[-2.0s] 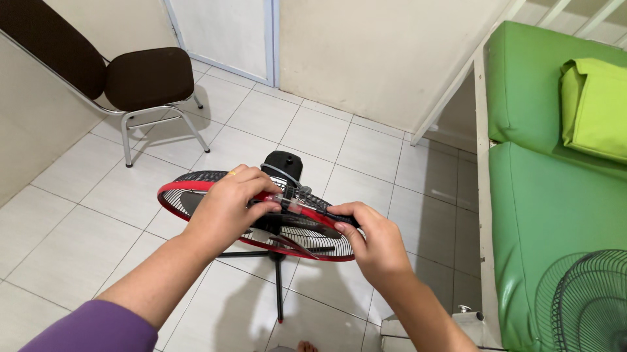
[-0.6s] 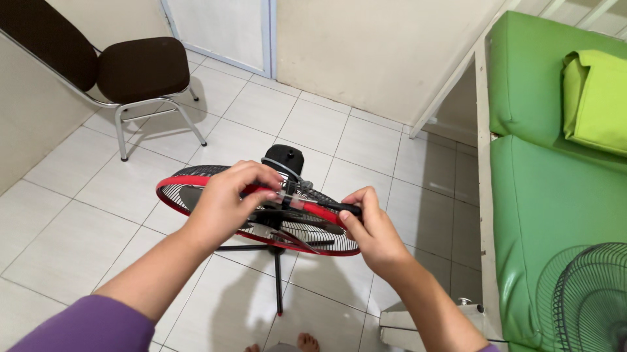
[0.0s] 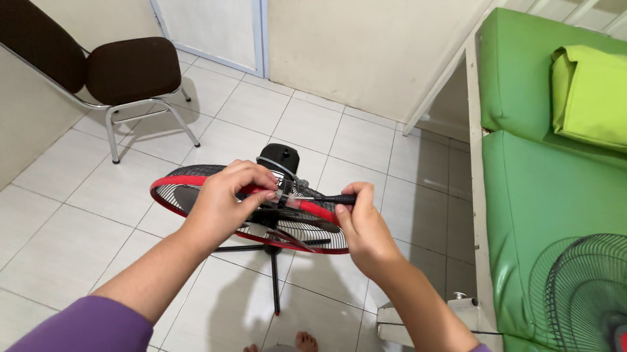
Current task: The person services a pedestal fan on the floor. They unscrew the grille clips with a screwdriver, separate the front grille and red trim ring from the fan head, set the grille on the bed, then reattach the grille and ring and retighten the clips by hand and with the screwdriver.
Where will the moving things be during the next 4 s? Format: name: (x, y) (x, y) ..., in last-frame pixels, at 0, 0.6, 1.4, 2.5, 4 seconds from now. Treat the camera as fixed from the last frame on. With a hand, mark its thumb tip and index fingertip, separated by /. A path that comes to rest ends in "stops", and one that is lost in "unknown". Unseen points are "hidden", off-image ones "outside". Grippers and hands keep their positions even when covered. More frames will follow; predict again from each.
left hand: (271, 196)/(270, 188) (277, 185)/(275, 176) (278, 182)/(274, 175) (274, 192)/(272, 182) (278, 185)/(276, 176)

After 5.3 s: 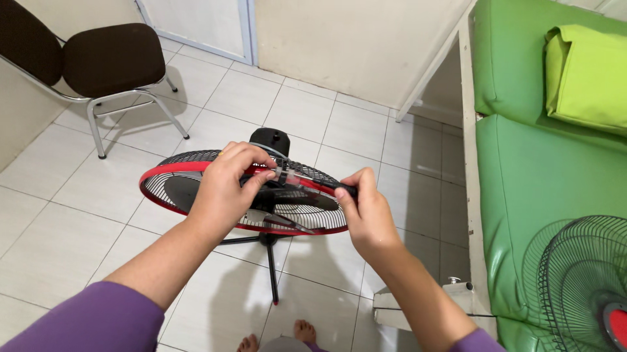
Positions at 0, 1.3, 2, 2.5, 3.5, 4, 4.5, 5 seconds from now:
black-handled screwdriver: (329, 185) (318, 193) (318, 192) (322, 187) (325, 192) (317, 190) (475, 215) (554, 307)
black wire front grille with red hub: (596, 295) (596, 295) (596, 295) (596, 295) (596, 295) (596, 295) (596, 295) outside
left hand: (272, 173)/(269, 164) (273, 182)/(269, 174) (279, 188)/(278, 179) (282, 187)/(281, 179) (279, 186)/(278, 178) (280, 189)/(277, 179) (284, 195)/(283, 179) (427, 210)/(435, 201)
right hand: (340, 187)/(348, 187) (327, 188)/(328, 201) (324, 189)/(328, 200) (326, 187)/(329, 189) (320, 193)/(331, 188) (322, 183)/(327, 192) (445, 227)/(481, 225) (541, 306)/(566, 308)

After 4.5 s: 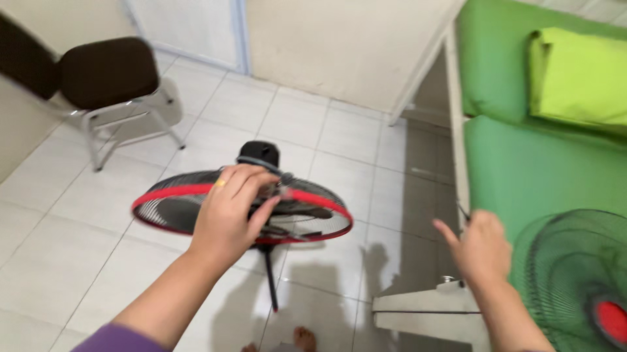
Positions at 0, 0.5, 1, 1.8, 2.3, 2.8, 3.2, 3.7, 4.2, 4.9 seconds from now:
black-handled screwdriver: (464, 213) (545, 301) outside outside outside (82, 102) (201, 223) (304, 328) (359, 304) (355, 274)
black wire front grille with red hub: (594, 298) outside outside (104, 12) outside outside outside outside (225, 298) (213, 248)
left hand: (275, 198)/(274, 182) (413, 209)/(420, 199) (447, 173)/(433, 170) outside unknown
right hand: (436, 225)/(470, 223) (533, 301)/(557, 302) outside outside outside (49, 103)/(29, 92) (94, 279)/(87, 208) (277, 335)/(293, 313) (338, 319)/(356, 301) (329, 285)/(350, 266)

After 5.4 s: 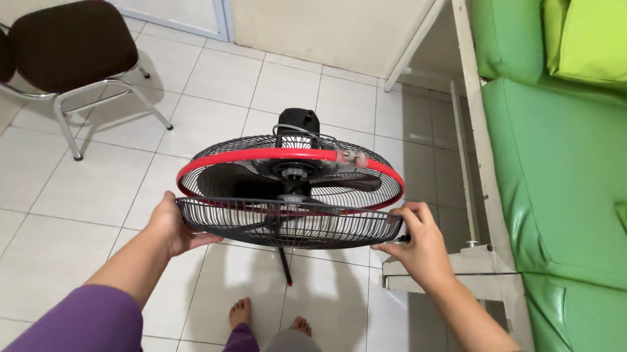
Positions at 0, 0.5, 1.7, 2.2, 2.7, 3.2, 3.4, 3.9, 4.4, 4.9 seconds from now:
black-handled screwdriver: (402, 240) (397, 232) (391, 212) (385, 207) (381, 205) hidden hidden hidden hidden hidden
black wire front grille with red hub: (288, 225) (287, 207) (279, 194) (279, 190) (275, 192) stops
black pedestal fan with red trim ring: (292, 173) (292, 173) (292, 173) (292, 173) (280, 159) stops
left hand: (170, 191)/(207, 202) (179, 175)/(207, 183) (175, 158)/(201, 166) (176, 147)/(179, 153) (256, 160)/(234, 104) (298, 155)/(298, 133) (310, 146)/(308, 137) (312, 143)/(309, 135) (307, 145)/(305, 139) (324, 152)/(317, 145)
right hand: (374, 247)/(391, 216) (368, 237)/(391, 201) (357, 223)/(384, 173) (353, 215)/(382, 177) (347, 215)/(376, 171) (341, 214)/(370, 173) (343, 215)/(372, 174) (342, 214)/(372, 174) (340, 216)/(369, 177) (339, 216)/(368, 178)

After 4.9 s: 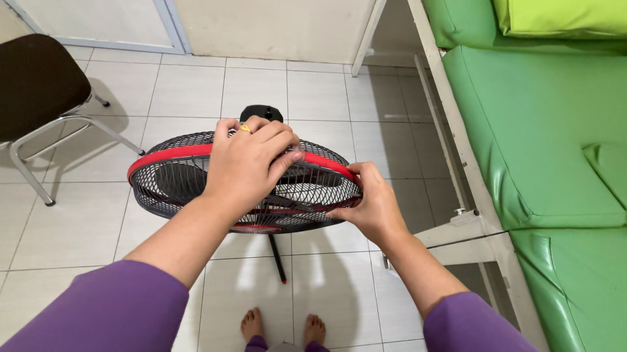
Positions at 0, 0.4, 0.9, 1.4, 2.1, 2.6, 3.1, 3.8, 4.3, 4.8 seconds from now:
black-handled screwdriver: hidden hidden hidden (368, 195) (358, 171) (359, 174) (361, 179) (376, 218) (358, 306) (347, 294)
black wire front grille with red hub: (259, 201) (259, 204) (257, 205) (256, 204) (308, 308) (308, 308) (308, 308) (308, 308) (308, 308) (293, 311)
black pedestal fan with red trim ring: (254, 173) (253, 174) (250, 174) (253, 174) (253, 164) (252, 169) (252, 169) (263, 161) stops
left hand: (299, 155)/(291, 149) (295, 156)/(288, 152) (291, 172)/(282, 145) (294, 161)/(286, 144) (302, 151)/(297, 132) (305, 154)/(299, 137) (300, 153)/(297, 135) (269, 255)/(280, 232) (266, 299)/(262, 287) (280, 265)/(264, 272)
right hand: (328, 214)/(350, 171) (326, 215)/(348, 172) (324, 212)/(345, 167) (341, 182)/(347, 157) (342, 156)/(346, 146) (343, 161)/(348, 151) (343, 166)/(344, 148) (363, 207)/(370, 193) (343, 307)/(359, 296) (306, 298)/(313, 300)

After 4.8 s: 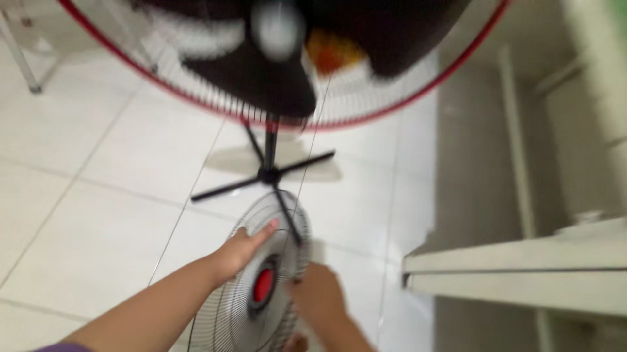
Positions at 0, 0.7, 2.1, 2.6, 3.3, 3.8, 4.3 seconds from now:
black-handled screwdriver: (350, 295) outside outside outside outside (348, 195) (357, 220)
black pedestal fan with red trim ring: (276, 39) (276, 39) (276, 39) (276, 39) (276, 39) (292, 61) (309, 75)
right hand: (289, 284)/(298, 290) outside (269, 5)/(353, 38) outside/(443, 6) (369, 25)/outside (300, 224)/(349, 174) (302, 242)/(345, 187)

